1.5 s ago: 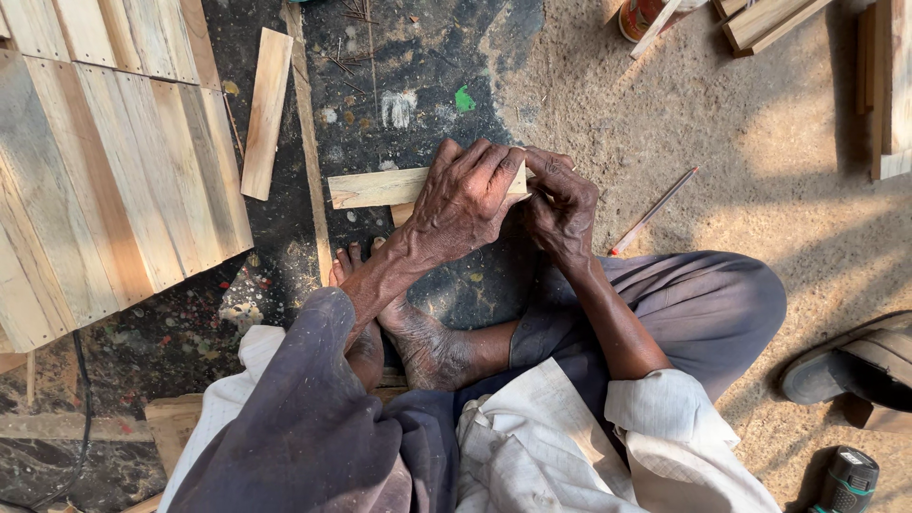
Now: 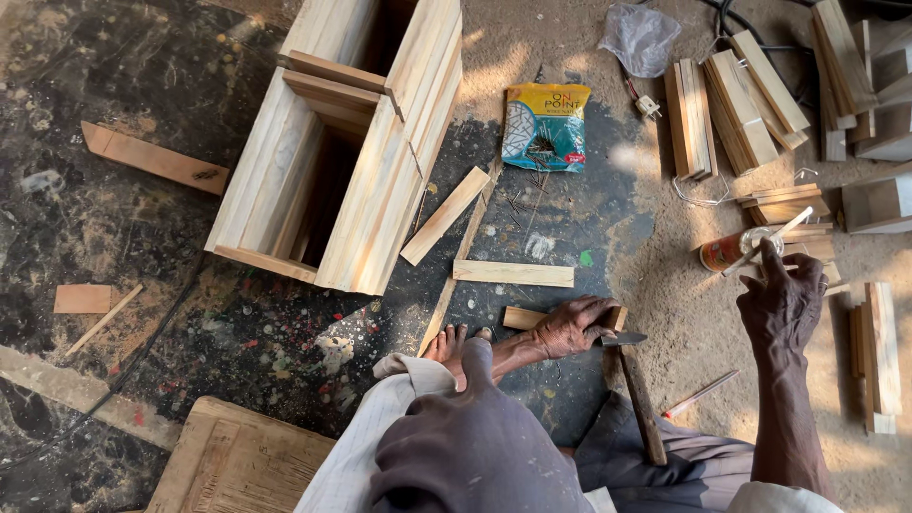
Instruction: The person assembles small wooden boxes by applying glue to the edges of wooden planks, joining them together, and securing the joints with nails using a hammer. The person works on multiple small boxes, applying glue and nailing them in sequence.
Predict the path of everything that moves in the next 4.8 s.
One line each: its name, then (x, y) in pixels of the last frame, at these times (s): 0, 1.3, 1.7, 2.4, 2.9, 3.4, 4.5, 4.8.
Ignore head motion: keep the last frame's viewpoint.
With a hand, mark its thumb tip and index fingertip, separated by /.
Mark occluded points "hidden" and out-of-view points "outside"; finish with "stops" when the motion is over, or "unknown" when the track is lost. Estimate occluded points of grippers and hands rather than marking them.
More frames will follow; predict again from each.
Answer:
short brown wooden plank: (613, 322) (585, 307) (586, 307) (583, 306) (584, 306) (582, 304) (589, 305) (590, 306)
thin wooden glue stick: (768, 239) (805, 254) (798, 253) (816, 279) (840, 297) (833, 306) (665, 329) (670, 335)
left hand: (618, 332)/(624, 300) (586, 316)/(592, 288) (588, 317)/(593, 290) (582, 316)/(591, 289) (588, 316)/(592, 290) (587, 314)/(592, 287) (596, 315)/(601, 284) (597, 315)/(601, 284)
right hand: (748, 279)/(765, 247) (777, 251)/(780, 248) (765, 247)/(769, 247) (798, 274)/(804, 276) (829, 299)/(830, 301) (841, 351)/(840, 336) (677, 349)/(669, 336) (680, 351)/(675, 343)

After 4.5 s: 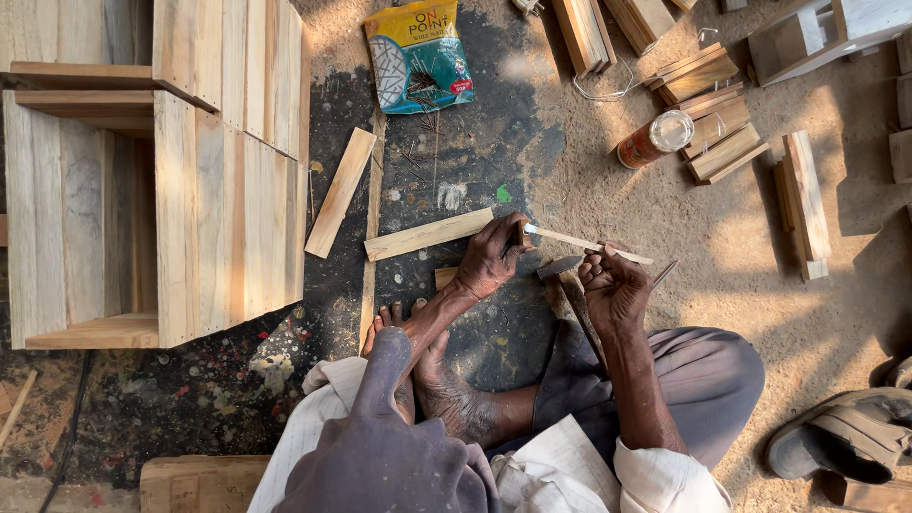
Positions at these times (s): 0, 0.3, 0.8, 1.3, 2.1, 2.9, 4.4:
thin wooden glue stick: (589, 245) (594, 250) (597, 244) (593, 234) (711, 141) (684, 135) (691, 143)
right hand: (616, 254)/(607, 243) (619, 255)/(614, 248) (619, 247)/(615, 244) (616, 239)/(611, 233) (746, 170)/(743, 163) (724, 156)/(702, 156) (736, 158)/(707, 153)

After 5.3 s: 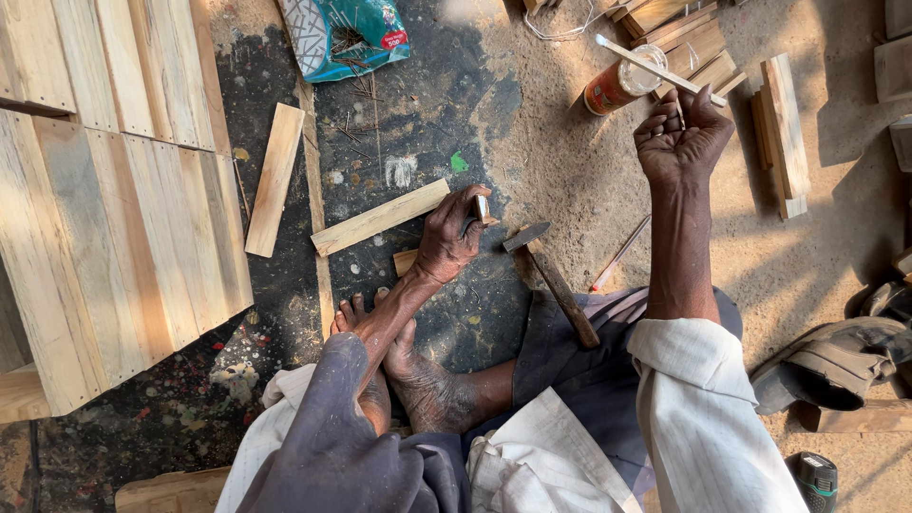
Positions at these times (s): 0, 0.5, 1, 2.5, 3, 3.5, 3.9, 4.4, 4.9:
thin wooden glue stick: (661, 71) (662, 71) (662, 71) (611, 177) (566, 202) (583, 195) (574, 200) (561, 195) (561, 184)
right hand: (717, 77)/(686, 87) (661, 132)/(648, 125) (509, 230)/(501, 196) (648, 173)/(637, 177) (604, 196)/(591, 198) (630, 187)/(610, 192) (618, 188)/(603, 192) (600, 181)/(589, 188) (600, 165)/(589, 177)

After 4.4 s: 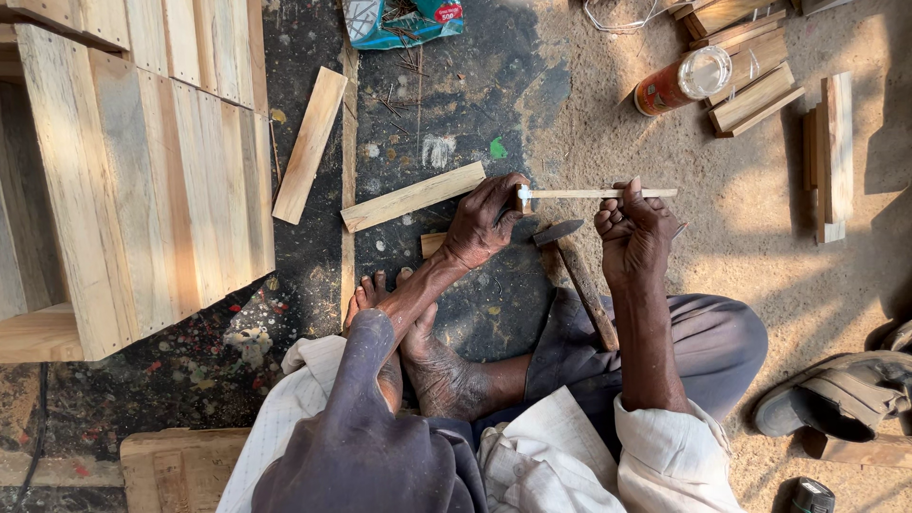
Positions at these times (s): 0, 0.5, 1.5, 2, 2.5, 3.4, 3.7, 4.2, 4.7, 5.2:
short brown wooden plank: (523, 200) (522, 199) (522, 199) (524, 200) (523, 201) (517, 204) (517, 205) (516, 204) (513, 209) (511, 216)
thin wooden glue stick: (598, 194) (600, 183) (615, 192) (604, 206) (622, 184) (728, 75) (718, 67) (736, 81) (703, 64) (670, 48)
right hand: (637, 184)/(625, 190) (640, 167)/(627, 178) (649, 173)/(644, 185) (637, 182)/(636, 194) (660, 165)/(655, 182) (778, 107)/(769, 105) (773, 87)/(752, 93) (771, 99)/(757, 90) (781, 73)/(767, 79) (687, 76)/(709, 60)

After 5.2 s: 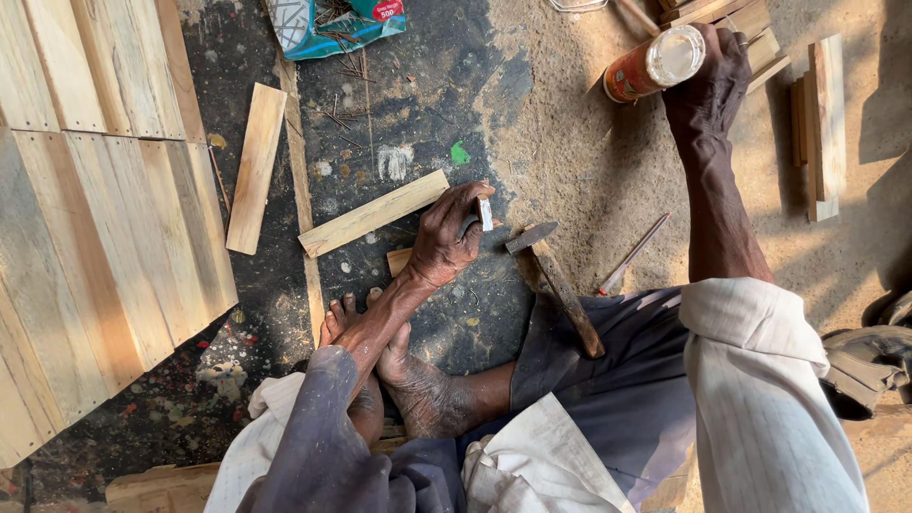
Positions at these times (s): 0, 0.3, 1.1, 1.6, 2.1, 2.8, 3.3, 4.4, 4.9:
pale flat wooden plank: (373, 214) (373, 214) (373, 214) (373, 214) (373, 214) (373, 214) (370, 211) (411, 233) (413, 234)
thin wooden glue stick: (636, 14) (636, 14) (636, 14) (712, 38) (659, 50) (705, 79) stops
left hand: (491, 220)/(487, 188) (489, 219)/(486, 188) (488, 218)/(486, 186) (491, 216)/(487, 185) (492, 211)/(490, 181) (482, 223)/(483, 187) (425, 208)/(403, 171) (473, 241)/(463, 197) (467, 239)/(460, 195)
right hand: (663, 46)/(686, 26) (703, 44)/(690, 41) (659, 74)/(659, 74) (743, 51)/(731, 47) (716, 95)/(709, 68) (481, 233)/(480, 191) (483, 227)/(476, 194) (480, 225)/(466, 196) (482, 225)/(466, 193)

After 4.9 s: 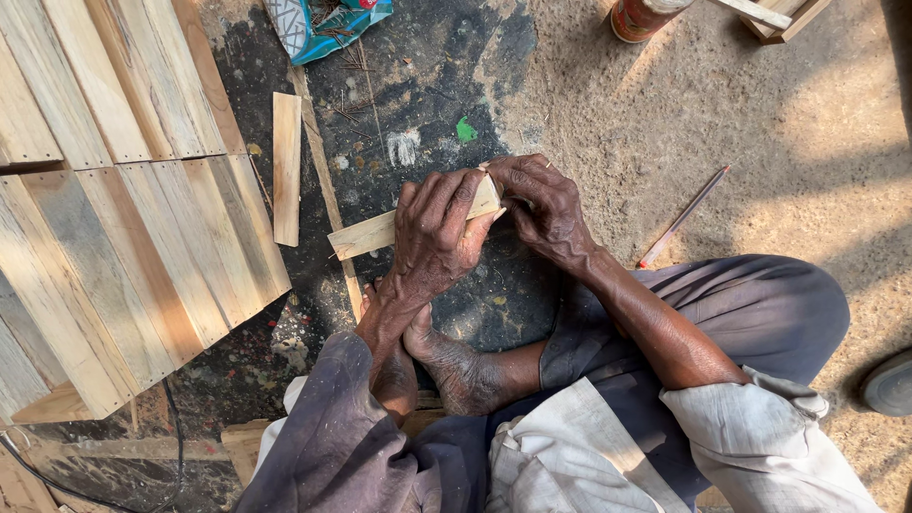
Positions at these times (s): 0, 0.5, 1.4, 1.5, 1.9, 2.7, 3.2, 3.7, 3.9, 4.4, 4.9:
right hand: (513, 199)/(487, 169) (510, 199)/(489, 167) (516, 194)/(492, 166) (514, 194)/(493, 167) (511, 196)/(491, 168) (509, 198)/(490, 168) (509, 196)/(493, 167) (500, 235)/(495, 182) (511, 223)/(494, 182) (504, 214)/(488, 168) (497, 224)/(487, 199)

